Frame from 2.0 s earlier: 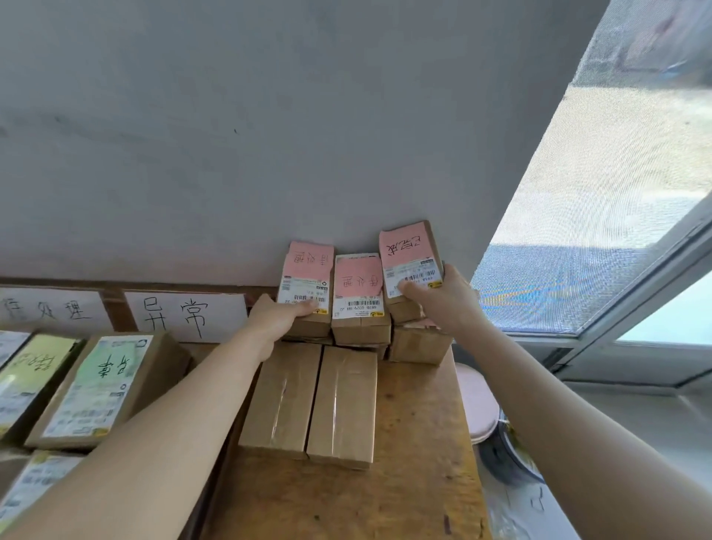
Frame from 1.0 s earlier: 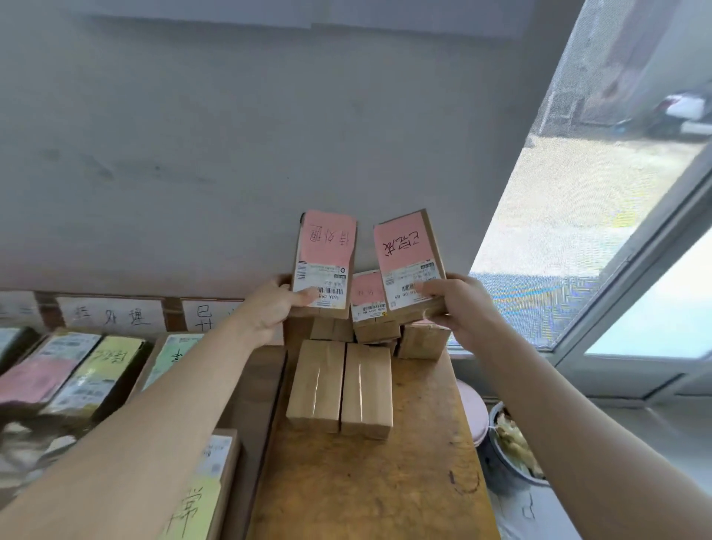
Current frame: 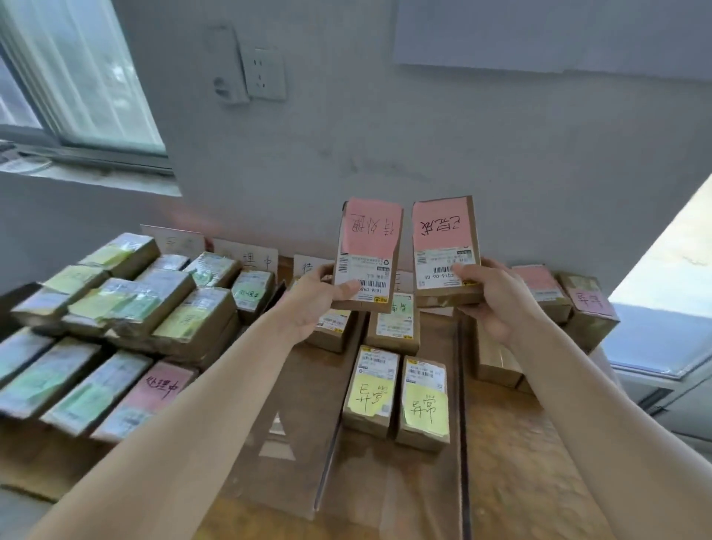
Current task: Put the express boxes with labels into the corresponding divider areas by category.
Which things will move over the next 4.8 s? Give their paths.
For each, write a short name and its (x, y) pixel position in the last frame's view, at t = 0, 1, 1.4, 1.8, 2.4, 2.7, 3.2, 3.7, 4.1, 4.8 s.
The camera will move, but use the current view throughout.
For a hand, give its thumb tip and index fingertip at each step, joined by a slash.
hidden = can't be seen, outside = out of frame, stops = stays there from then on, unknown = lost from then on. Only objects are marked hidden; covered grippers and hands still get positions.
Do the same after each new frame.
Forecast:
box with pink 待处理 note: (368, 254) (118, 247) (36, 246) outside (37, 221) (48, 224) (62, 210) (133, 198) (204, 214) (263, 358)
box with pink 已完成 note: (446, 249) (214, 235) (164, 226) (142, 218) (152, 245) (152, 256) stops
left hand: (361, 287)/(351, 271) (94, 282)/(102, 263) (20, 278)/(27, 262) outside (16, 237)/(29, 232) (26, 239)/(40, 233) (36, 226)/(54, 222) (101, 220)/(121, 214) (169, 241)/(187, 231) (251, 367)/(252, 366)
right hand: (453, 268)/(456, 258) (203, 257)/(218, 246) (146, 232)/(168, 234) (121, 225)/(150, 231) (142, 249)/(153, 253) (155, 265)/(158, 266) (122, 191)/(130, 193) (169, 163)/(185, 157) (232, 175)/(247, 162) (288, 258)/(302, 246)

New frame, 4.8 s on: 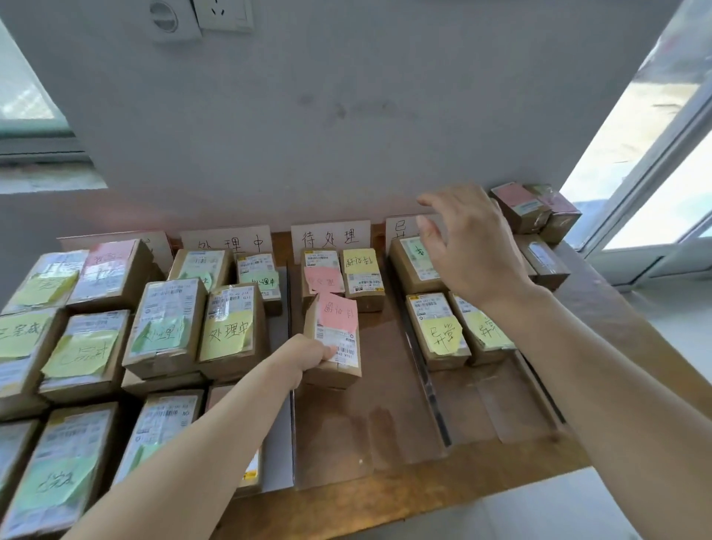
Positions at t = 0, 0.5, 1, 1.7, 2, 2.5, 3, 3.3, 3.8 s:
box with pink 待处理 note: (520, 206) (520, 206) (520, 206) (520, 206) (520, 206) (523, 205) (530, 201) (542, 199) (569, 177)
large box with pink 异常 note: (554, 212) (554, 212) (554, 212) (554, 212) (554, 212) (554, 212) (557, 205) (564, 201) (596, 176)
left hand: (337, 352)/(327, 351) (330, 344)/(317, 349) (395, 238)/(378, 218) (617, 167)/(604, 152) (577, 200)/(555, 192) (532, 205)/(510, 209) (538, 202)/(525, 207) (547, 205)/(537, 206) (570, 190)/(557, 187)
right hand: (425, 217)/(423, 201) (462, 213)/(453, 199) (526, 174)/(513, 152) (680, 155)/(678, 139) (626, 183)/(624, 173) (565, 206)/(564, 212) (569, 201)/(562, 209) (578, 199)/(570, 208) (609, 174)/(598, 179)

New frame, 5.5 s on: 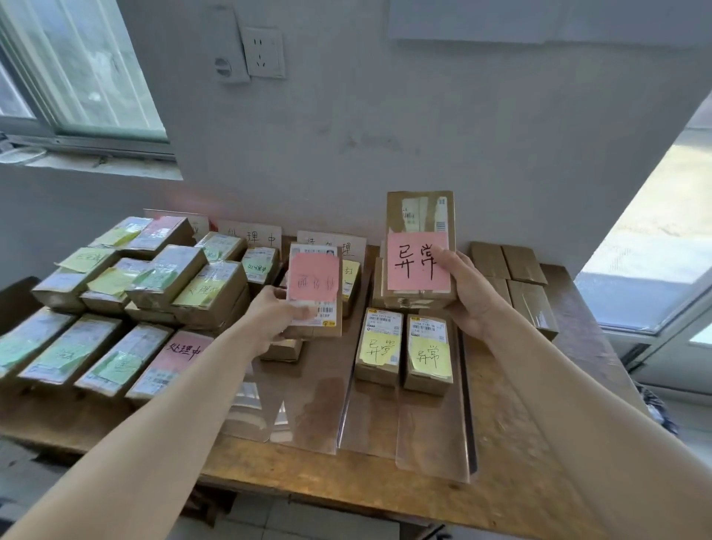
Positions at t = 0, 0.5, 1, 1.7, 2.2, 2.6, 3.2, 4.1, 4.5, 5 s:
box with pink 待处理 note: (314, 289) (333, 326) (329, 327) (322, 323) stops
large box with pink 异常 note: (419, 248) (438, 266) (450, 282) (385, 420) (375, 419) (361, 386) stops
box with green 待处理 note: (491, 307) (491, 307) (491, 307) (491, 307) (491, 307) (491, 307) (491, 307) (493, 303) (502, 307) (514, 301)
box with pink 待处理 note: (534, 308) (534, 308) (534, 308) (534, 308) (534, 308) (534, 308) (534, 308) (533, 308) (541, 312) (556, 313)
left hand: (319, 309)/(298, 295) (333, 339)/(314, 325) (318, 329)/(308, 320) (337, 318)/(339, 309) (329, 335)/(332, 325) (414, 278)/(420, 261) (538, 274)/(528, 262) (507, 311)/(475, 291) (517, 314)/(488, 295) (529, 316)/(521, 293)
right hand: (427, 250)/(425, 252) (436, 268)/(449, 273) (449, 280)/(457, 286) (386, 411)/(390, 417) (391, 408)/(391, 413) (479, 295)/(496, 285) (575, 279)/(580, 266) (539, 319)/(544, 313) (547, 317)/(560, 304) (545, 323)/(560, 319)

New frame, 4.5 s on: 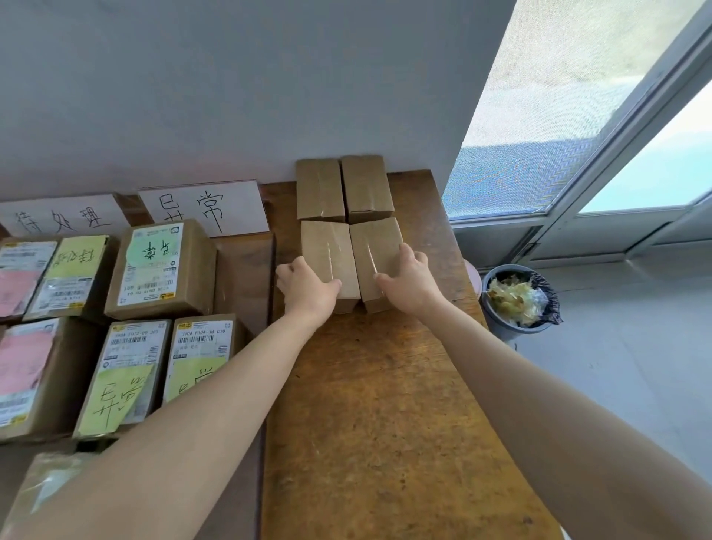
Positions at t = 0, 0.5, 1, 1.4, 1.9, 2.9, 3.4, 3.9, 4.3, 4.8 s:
box with green 待处理 note: (329, 263) (341, 254) (339, 256) (345, 262) (346, 260) (355, 263) (368, 270) (323, 242) (111, 199) outside
box with pink 待处理 note: (378, 261) (395, 259) (394, 262) (399, 259) (410, 259) (412, 258) (424, 273) (398, 243) (290, 182) (83, 224)
left hand: (338, 278)/(301, 254) (350, 280)/(340, 245) (357, 294)/(337, 254) (348, 289)/(317, 259) (352, 290)/(317, 258) (355, 293)/(318, 264) (372, 300)/(355, 282) (324, 272)/(301, 253) (137, 267)/(124, 209) outside
right hand: (377, 273)/(401, 244) (372, 286)/(402, 265) (383, 268)/(413, 228) (367, 278)/(395, 242) (402, 275)/(415, 239) (401, 268)/(436, 231) (433, 284)/(434, 268) (414, 274)/(408, 246) (267, 214)/(285, 183) (7, 268)/(16, 266)

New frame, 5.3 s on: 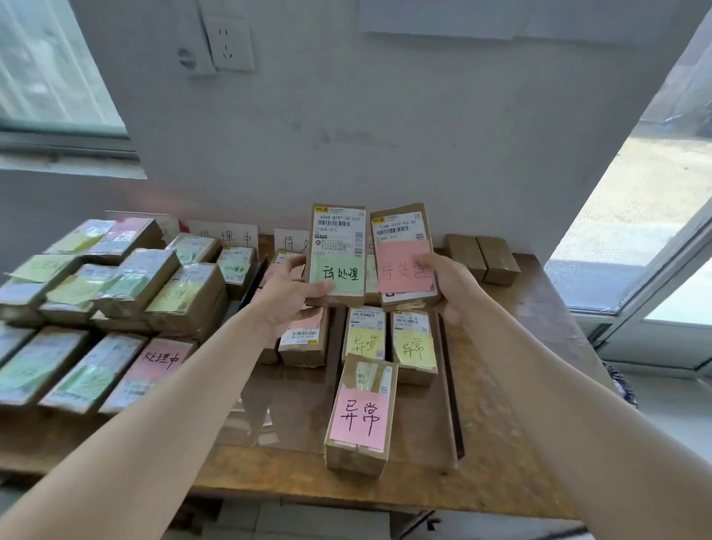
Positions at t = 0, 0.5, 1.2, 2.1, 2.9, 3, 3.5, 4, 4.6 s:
box with green 待处理 note: (337, 254) (274, 277) (211, 404) (197, 424) hidden hidden hidden hidden hidden
box with pink 待处理 note: (404, 255) (348, 269) (281, 406) (287, 411) stops
left hand: (333, 287)/(314, 259) (274, 312)/(256, 285) (207, 422)/(195, 406) (230, 349)/(238, 320) (487, 191)/(481, 154) (523, 194)/(517, 164) (505, 239)/(495, 226) (486, 261)/(472, 247) (494, 272)/(480, 265)
right hand: (414, 258)/(408, 259) (357, 274)/(361, 272) (272, 410)/(289, 406) (280, 328)/(291, 312) (540, 186)/(551, 164) (566, 191)/(574, 173) (531, 245)/(530, 236) (502, 277)/(490, 254) (507, 283)/(504, 268)

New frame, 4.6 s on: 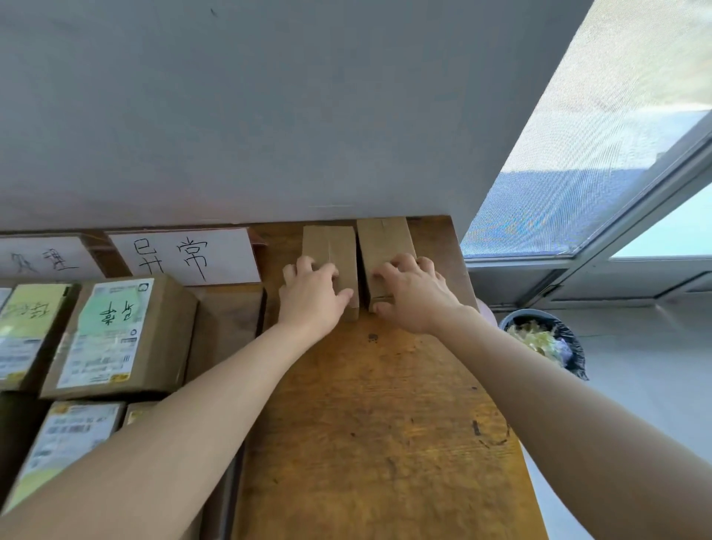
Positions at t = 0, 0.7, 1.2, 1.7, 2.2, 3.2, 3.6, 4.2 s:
box with green 异常 note: (330, 265) (343, 269) (340, 265) (343, 267) (296, 266) outside outside hidden
small box with pink 异常 note: (387, 258) (408, 271) (415, 268) (421, 279) (408, 281) hidden hidden hidden
left hand: (351, 284)/(335, 266) (365, 294)/(330, 259) (360, 278)/(344, 247) (346, 285)/(313, 249) (265, 303)/(235, 267) unknown
right hand: (374, 301)/(376, 267) (419, 290)/(414, 252) (392, 288)/(415, 245) (438, 294)/(440, 268) (437, 345)/(420, 293) unknown

